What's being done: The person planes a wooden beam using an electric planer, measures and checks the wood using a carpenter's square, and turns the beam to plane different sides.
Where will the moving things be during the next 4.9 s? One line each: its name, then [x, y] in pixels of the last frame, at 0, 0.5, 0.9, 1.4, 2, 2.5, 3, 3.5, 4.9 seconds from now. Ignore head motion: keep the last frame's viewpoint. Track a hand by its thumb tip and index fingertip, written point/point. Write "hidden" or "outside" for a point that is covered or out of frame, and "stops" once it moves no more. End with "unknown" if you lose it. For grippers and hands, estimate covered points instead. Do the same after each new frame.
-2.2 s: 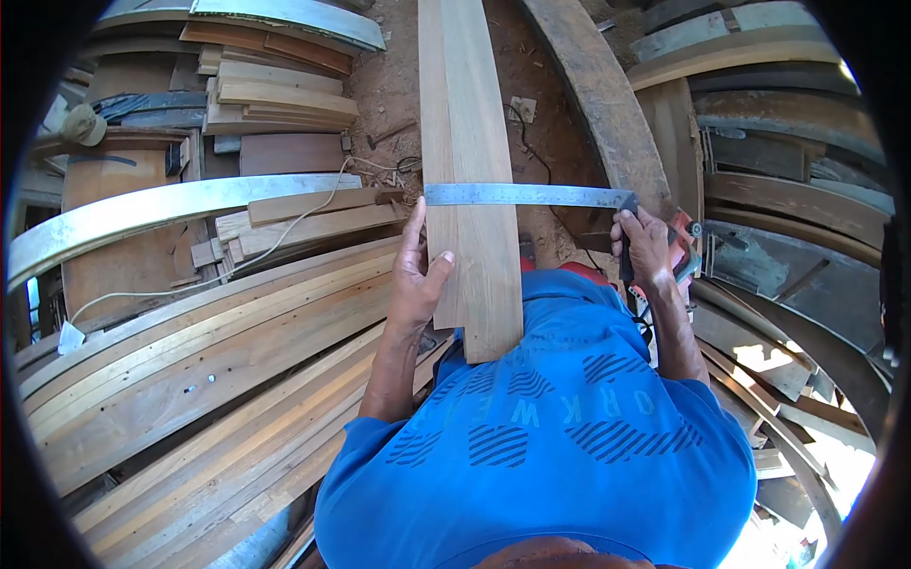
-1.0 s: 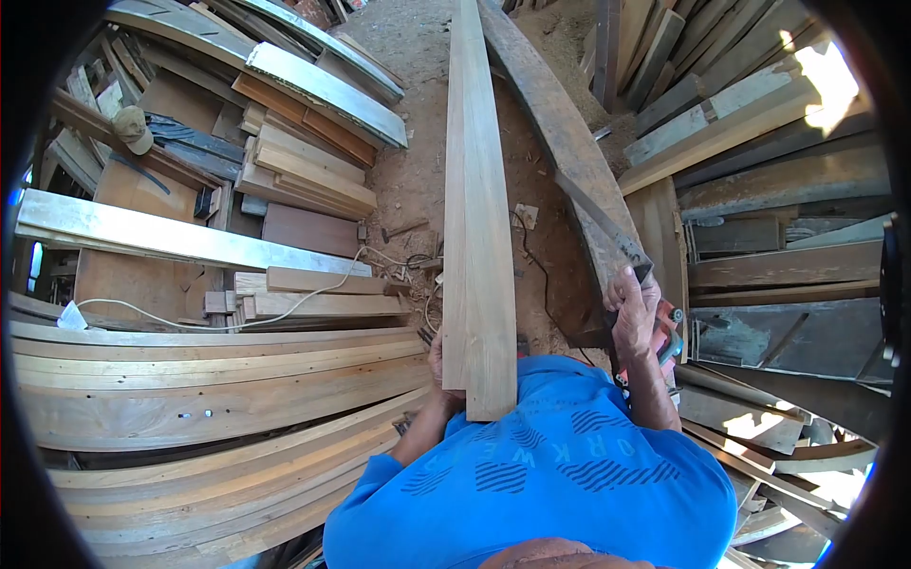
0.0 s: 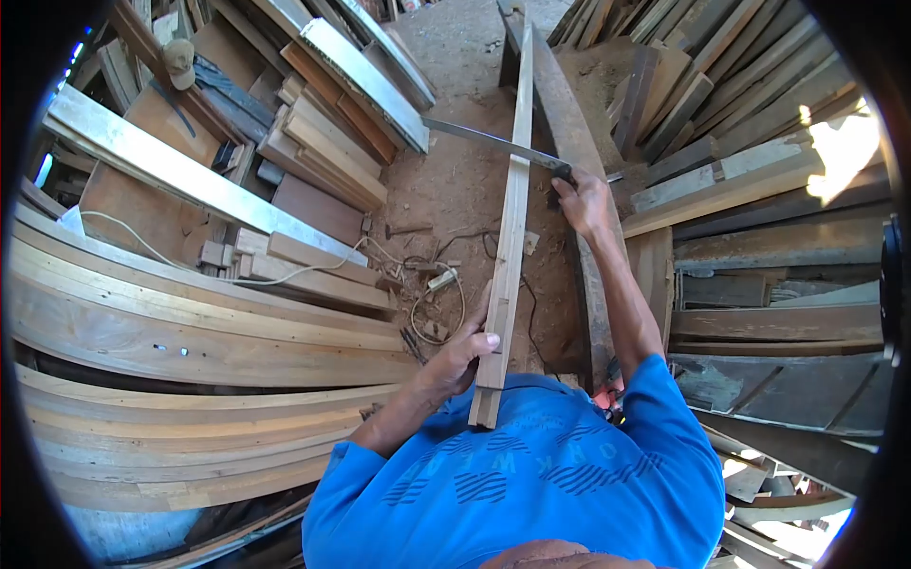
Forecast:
long wooden beam with mortises: [514, 206] [506, 218] [499, 213] [500, 206] [505, 194] [530, 205] [555, 183] [574, 162] [563, 146]
steel carpenter's square with black handle: [510, 147] [480, 163] [479, 150] [479, 146] [491, 126] [493, 212] [495, 193] [506, 161] [506, 91]
left hand: [493, 343]/[498, 296] [487, 351]/[483, 299] [480, 348]/[481, 303] [479, 340]/[477, 292] [477, 326]/[483, 289] [508, 295]/[510, 254] [527, 260]/[548, 234] [550, 239]/[568, 210] [531, 250]/[549, 203]
right hand: [558, 185]/[563, 180] [528, 188]/[526, 179] [525, 174]/[523, 165] [524, 169]/[522, 158] [530, 153]/[528, 141] [548, 259]/[544, 249] [573, 230]/[571, 220] [589, 213]/[584, 203] [575, 135]/[575, 126]

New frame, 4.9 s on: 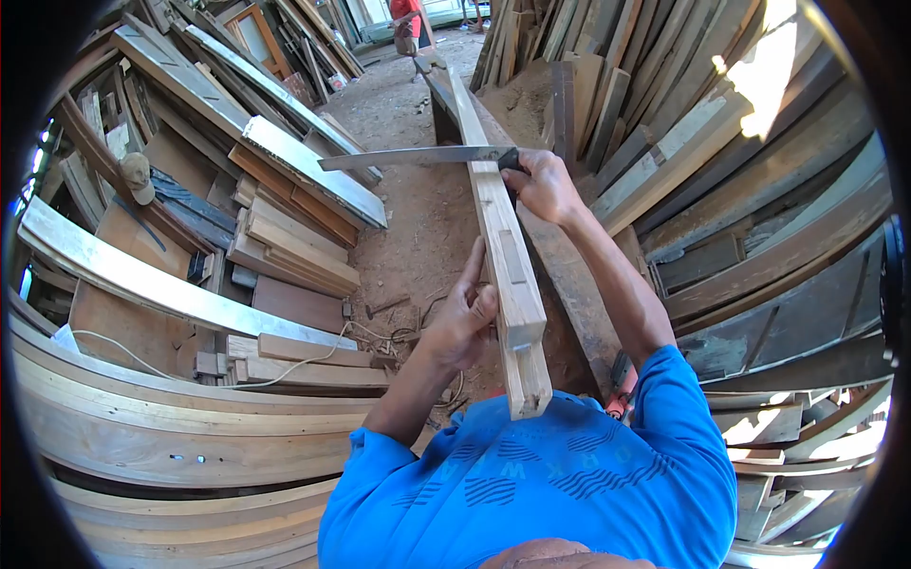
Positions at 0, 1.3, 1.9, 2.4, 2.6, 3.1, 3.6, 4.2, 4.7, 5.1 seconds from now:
long wooden beam with mortises: [491, 192] [493, 187] [522, 140] [529, 134] [524, 133] [520, 132] [512, 209] [525, 275] [556, 263] [557, 248]
steel carpenter's square with black handle: [434, 155] [559, 85] [769, 332] [770, 262] [764, 263] [765, 251] [793, 276] [687, 391] [670, 407] [667, 407]
left hand: [486, 292]/[497, 245] [463, 248]/[537, 233] [513, 162]/[538, 150] [535, 180]/[513, 152] [524, 182]/[519, 148] [512, 188]/[500, 155] [452, 229]/[551, 216] [495, 329]/[543, 333] [536, 338]/[569, 344] [546, 326]/[574, 329]
right hand: [505, 176]/[503, 167] [581, 136]/[573, 139] [570, 376]/[644, 217] [580, 328]/[652, 198] [551, 350]/[624, 212] [541, 368]/[610, 218] [634, 344]/[622, 283] [671, 398]/[676, 405] [656, 436]/[659, 431] [603, 329]/[605, 331]

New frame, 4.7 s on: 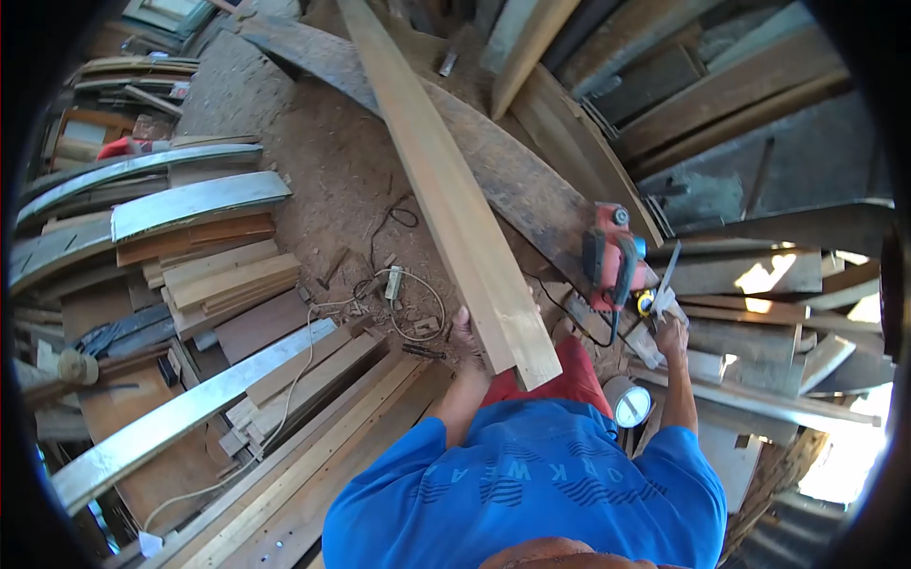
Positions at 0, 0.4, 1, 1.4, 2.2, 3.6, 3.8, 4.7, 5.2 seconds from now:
long wooden beam with mortises: [444, 192] [430, 184] [408, 186] [446, 182] [443, 154] [335, 72] [327, 58] [321, 28] [328, 33]
left hand: [460, 310]/[510, 283] [461, 303]/[503, 277] [456, 325]/[490, 310] [521, 326]/[493, 296] [575, 296]/[531, 276] [299, 318]/[302, 318] [331, 312]/[335, 313] [290, 194]/[294, 200] [282, 112]/[287, 112]
right hand: [661, 322]/[663, 311] [543, 260]/[549, 250] [436, 299]/[470, 238] [479, 296]/[497, 290] [520, 276]/[536, 266] [432, 168]/[452, 152] [406, 133]/[422, 121] [362, 82]/[382, 71] [357, 87]/[370, 79]

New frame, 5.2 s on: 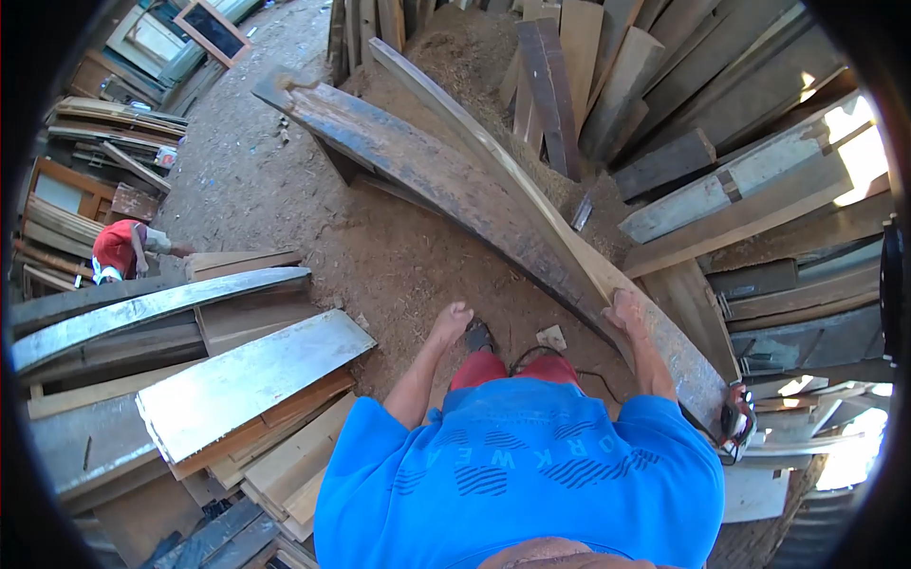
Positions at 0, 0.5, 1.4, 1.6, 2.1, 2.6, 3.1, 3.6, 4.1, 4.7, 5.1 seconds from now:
long wooden beam with mortises: [524, 192] [517, 208] [492, 200] [472, 197] [456, 188] [607, 372] outside [723, 261] [762, 389] [736, 452] [687, 411]
left hand: [471, 310]/[464, 303] [521, 250]/[542, 262] [488, 238]/[516, 230] [448, 171]/[415, 149] [425, 192]/[394, 181] unknown
right hand: [605, 312]/[616, 302] [554, 349]/[569, 324] [567, 316]/[548, 329] [562, 314]/[545, 326] [567, 318]/[577, 343] [652, 361]/[632, 356] [567, 446]/[498, 355] [757, 344]/[740, 201] [769, 452]/[770, 389] [771, 504]/[782, 473] [740, 446]/[746, 430]

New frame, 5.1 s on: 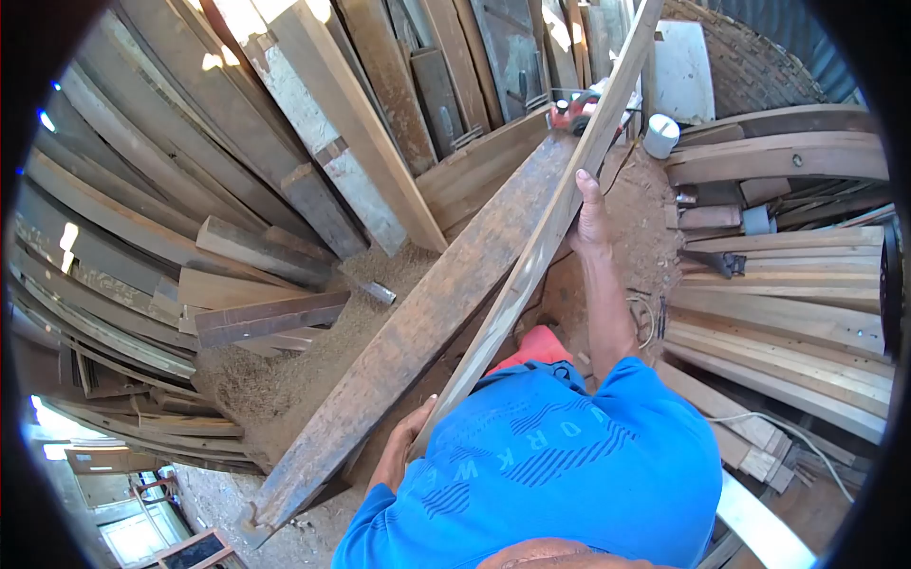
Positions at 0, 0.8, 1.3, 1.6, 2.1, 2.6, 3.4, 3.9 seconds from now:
long wooden beam with mortises: [541, 245] [439, 343] [439, 328] [419, 330] [421, 321] [491, 240] [533, 190] [525, 192]
left hand: [433, 394]/[447, 409] [358, 408]/[368, 429] [349, 408]/[361, 418] [350, 417]/[350, 400] [358, 406]/[353, 377] [485, 273]/[483, 236] [541, 200]/[527, 183] [577, 163]/[558, 150]
right hand: [581, 174]/[566, 156] [498, 262]/[486, 254] [485, 270]/[478, 262] [465, 280]/[463, 272] [442, 301]/[446, 312] [560, 269]/[562, 274] [670, 124]/[674, 123] [633, 95]/[623, 84]

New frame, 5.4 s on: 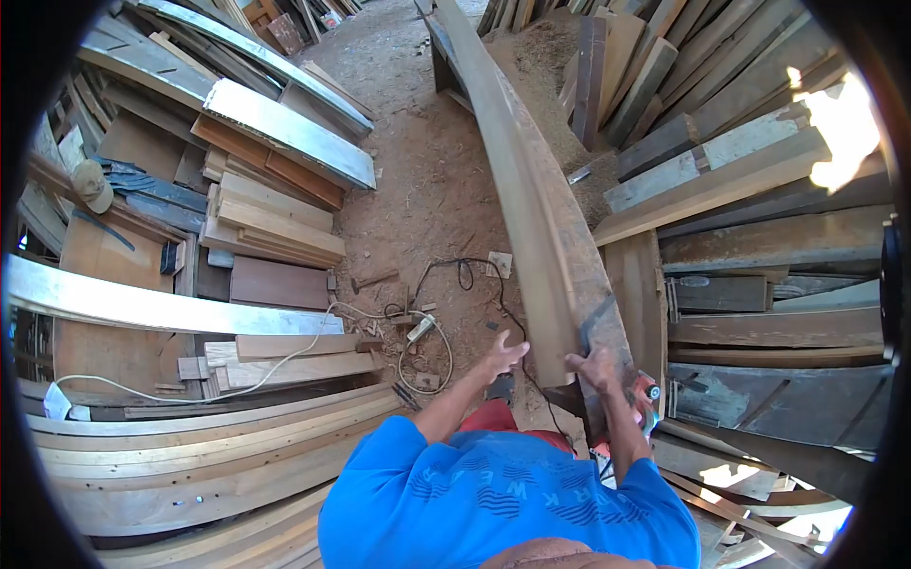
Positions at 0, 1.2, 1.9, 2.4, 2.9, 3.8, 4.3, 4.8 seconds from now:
long wooden beam with mortises: [527, 220] [537, 426] [512, 398] [535, 431] [554, 440] [465, 324] [418, 318] [428, 329]
steel carpenter's square with black handle: [595, 316] [464, 345] [435, 273] [467, 307] [452, 372] [419, 245] [375, 182] [381, 187]
left hand: [526, 345]/[519, 338] [512, 486]/[557, 496] [495, 476]/[541, 489] [504, 478]/[565, 488] [516, 458]/[581, 497] [444, 435]/[507, 437] [418, 461]/[466, 461] [427, 462]/[476, 458]
right hand: [570, 360]/[580, 353] [561, 413]/[559, 405] [526, 319]/[527, 309] [595, 456]/[598, 440] [591, 488]/[605, 476] [514, 298]/[518, 290] [433, 192]/[433, 183] [439, 198]/[441, 191]

